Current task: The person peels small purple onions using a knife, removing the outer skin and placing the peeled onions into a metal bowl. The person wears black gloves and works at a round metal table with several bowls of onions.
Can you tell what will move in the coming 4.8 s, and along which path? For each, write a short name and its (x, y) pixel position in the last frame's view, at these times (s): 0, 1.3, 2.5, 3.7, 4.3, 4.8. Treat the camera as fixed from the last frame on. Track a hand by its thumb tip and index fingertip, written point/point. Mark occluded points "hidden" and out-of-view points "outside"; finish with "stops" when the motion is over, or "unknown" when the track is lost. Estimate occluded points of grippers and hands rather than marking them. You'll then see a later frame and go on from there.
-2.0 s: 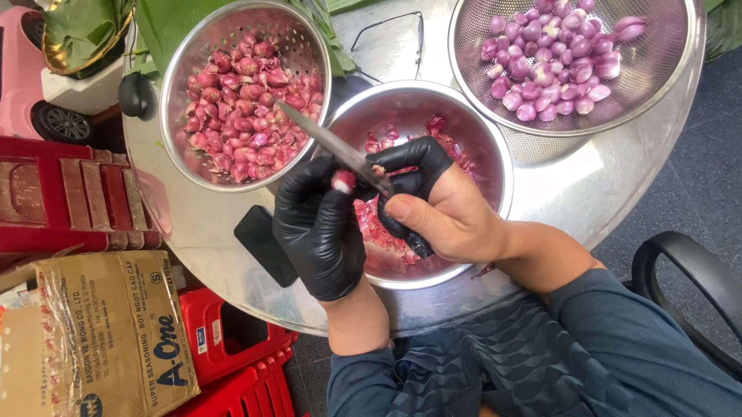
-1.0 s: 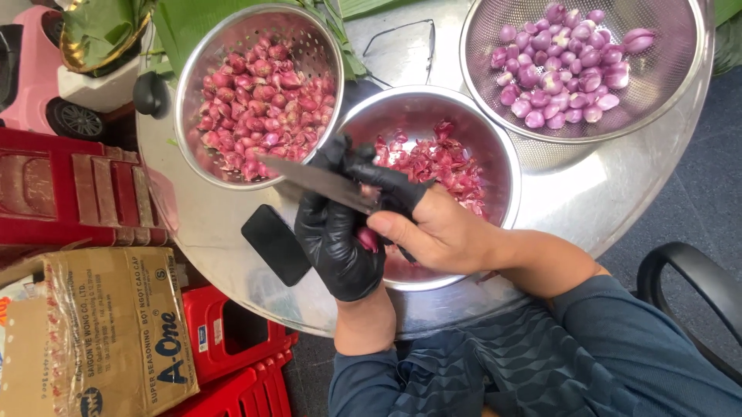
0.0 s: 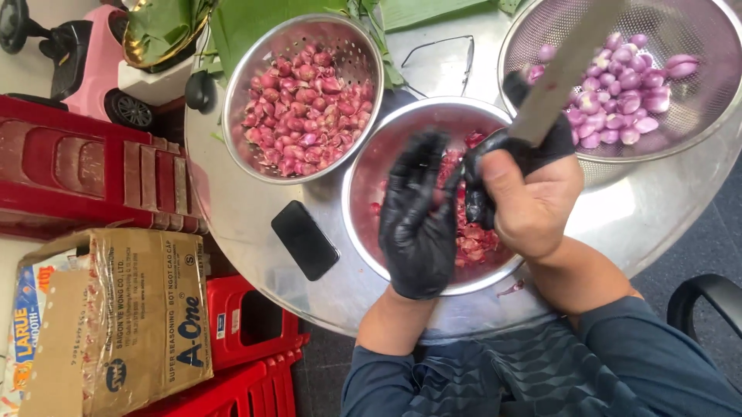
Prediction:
kitchen knife with black handle: (536, 116) hidden (388, 201) (395, 183) (423, 188) (408, 181)
small purple onion: hidden (394, 184) (391, 189) (412, 184) (403, 189) (393, 184)
left hand: (435, 190)/(414, 143) (406, 189)/(381, 169) (403, 188)/(382, 177) (411, 190)/(397, 178) (397, 195)/(393, 173) (399, 189)/(388, 166)
right hand: (478, 153)/(466, 151) (462, 182)/(426, 163) (421, 223)/(391, 195) (424, 214)/(414, 183) (445, 210)/(417, 182) (440, 212)/(419, 179)

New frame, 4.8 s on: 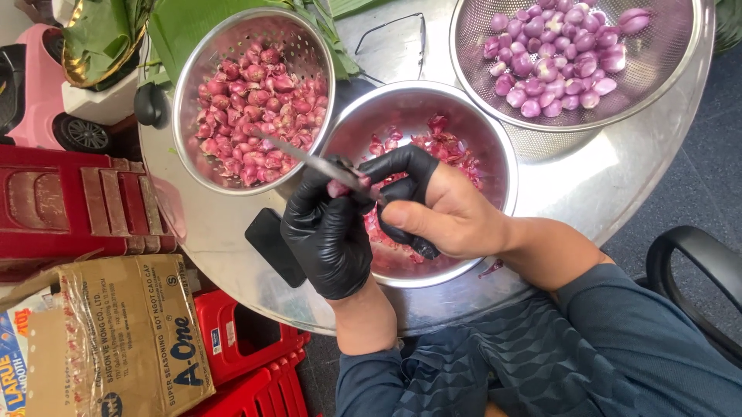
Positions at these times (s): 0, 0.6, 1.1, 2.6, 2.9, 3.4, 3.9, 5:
kitchen knife with black handle: (351, 183) (345, 196) (341, 191) (364, 131) (339, 198) (334, 189) (342, 158) (345, 168)
small purple onion: (340, 186) (330, 179) (332, 174) (328, 183) (323, 176) (321, 181) (319, 186) (328, 184)
left hand: (347, 190)/(331, 168) (326, 182)/(314, 167) (331, 187)/(309, 172) (329, 192)/(307, 173) (325, 187)/(299, 175) (329, 185)/(299, 178) (319, 191)/(289, 173) (324, 191)/(307, 177)
right hand: (388, 211)/(363, 179) (379, 219)/(343, 184) (377, 214)/(342, 187) (394, 180)/(387, 204) (377, 224)/(363, 225) (374, 218)/(352, 218) (380, 194)/(356, 192) (378, 193)/(364, 206)

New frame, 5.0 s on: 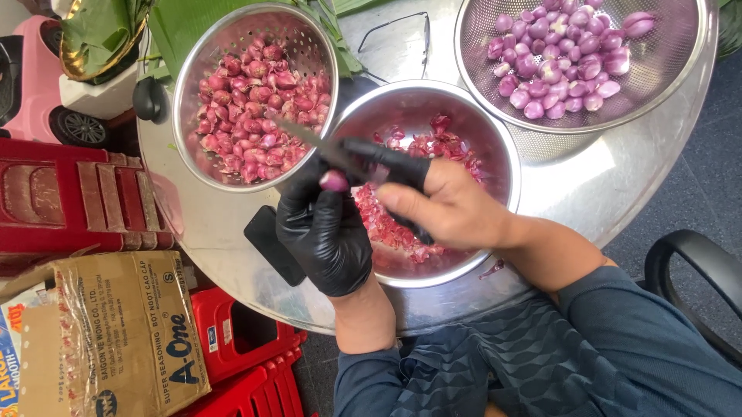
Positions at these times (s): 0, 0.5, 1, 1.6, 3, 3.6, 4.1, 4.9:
kitchen knife with black handle: (351, 166) (349, 186) (355, 186) (352, 180) (338, 195) (344, 176) (339, 193) (340, 190)
right hand: (385, 191)/(370, 204) (390, 212)/(372, 216) (388, 210)/(365, 186) (381, 208)/(363, 217) (372, 223)/(351, 206) (378, 208)/(362, 205) (375, 222)/(368, 228) (371, 216)/(350, 202)

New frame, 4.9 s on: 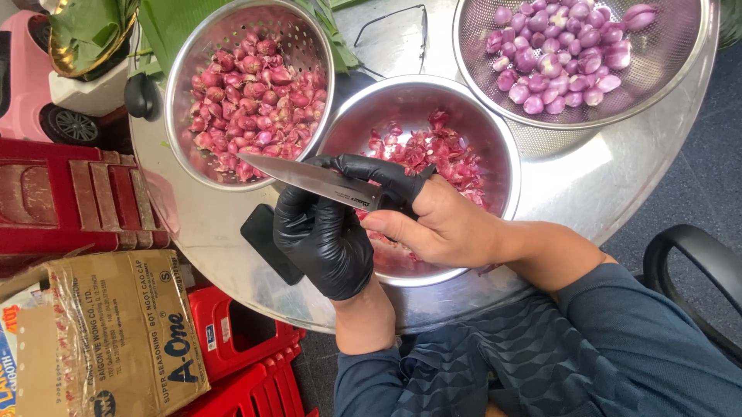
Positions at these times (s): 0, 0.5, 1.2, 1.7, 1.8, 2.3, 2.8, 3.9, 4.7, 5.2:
kitchen knife with black handle: (336, 189) (344, 174) (334, 188) (340, 176) (339, 180) (354, 166) (335, 190) (340, 184) (335, 197) (340, 183)
left hand: (324, 178)/(308, 175) (327, 181)/(313, 169) (320, 177)/(302, 169) (328, 178)/(305, 166) (330, 180)/(308, 168) (328, 185)/(309, 160) (332, 178)/(302, 166) (326, 183)/(304, 159) (329, 187)/(305, 162) (334, 188)/(311, 168)
right hand: (368, 216)/(346, 201) (378, 209)/(346, 156) (364, 220)/(340, 208) (376, 210)/(361, 208) (374, 215)/(354, 204) (391, 206)/(360, 164) (370, 219)/(362, 232) (376, 214)/(359, 224) (372, 223)/(357, 224) (379, 213)/(349, 192)

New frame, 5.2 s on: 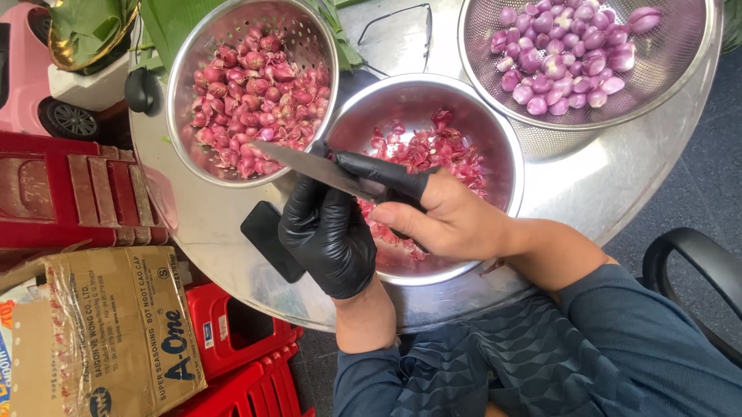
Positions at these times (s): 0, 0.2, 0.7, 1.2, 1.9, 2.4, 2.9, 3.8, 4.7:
kitchen knife with black handle: (344, 182) (349, 176) (342, 186) (355, 143) (340, 188) (346, 181) (344, 185) (337, 185) (347, 157)
right hand: (383, 213)/(353, 191) (387, 215)/(357, 177) (375, 213)/(355, 218) (390, 192)/(372, 178) (377, 222)/(357, 206) (377, 207)/(365, 223) (367, 213)/(372, 238) (373, 213)/(373, 234) (381, 198)/(353, 163)

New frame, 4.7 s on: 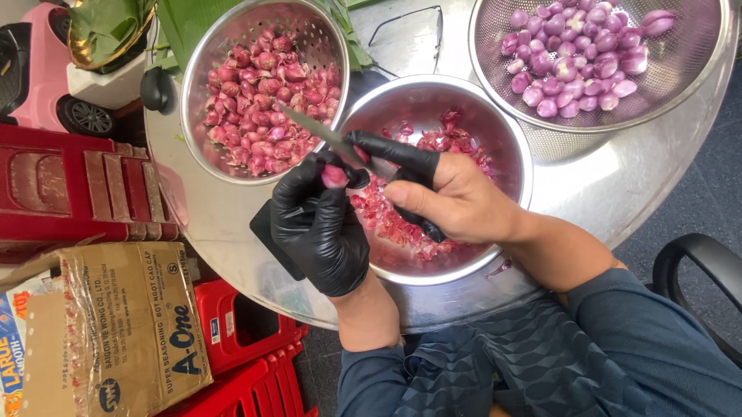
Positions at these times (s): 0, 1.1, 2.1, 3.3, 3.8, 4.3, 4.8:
kitchen knife with black handle: (357, 156) (361, 193) (368, 158) (396, 186) (526, 146) (500, 148) (496, 123)
small purple onion: (334, 176) (343, 176) (329, 173) (460, 117) hidden hidden hidden
left hand: (335, 179)/(313, 164) (341, 185)/(320, 173) (329, 185)/(312, 157) (492, 138)/(492, 95) (444, 47)/(446, 22) (293, 64)/(292, 30) (306, 75)/(302, 36)
right hand: (389, 197)/(362, 162) (394, 210)/(351, 176) (400, 193)/(374, 133) (457, 229)/(438, 233) (554, 215)/(507, 139) (521, 204)/(484, 133) (515, 183)/(479, 110)

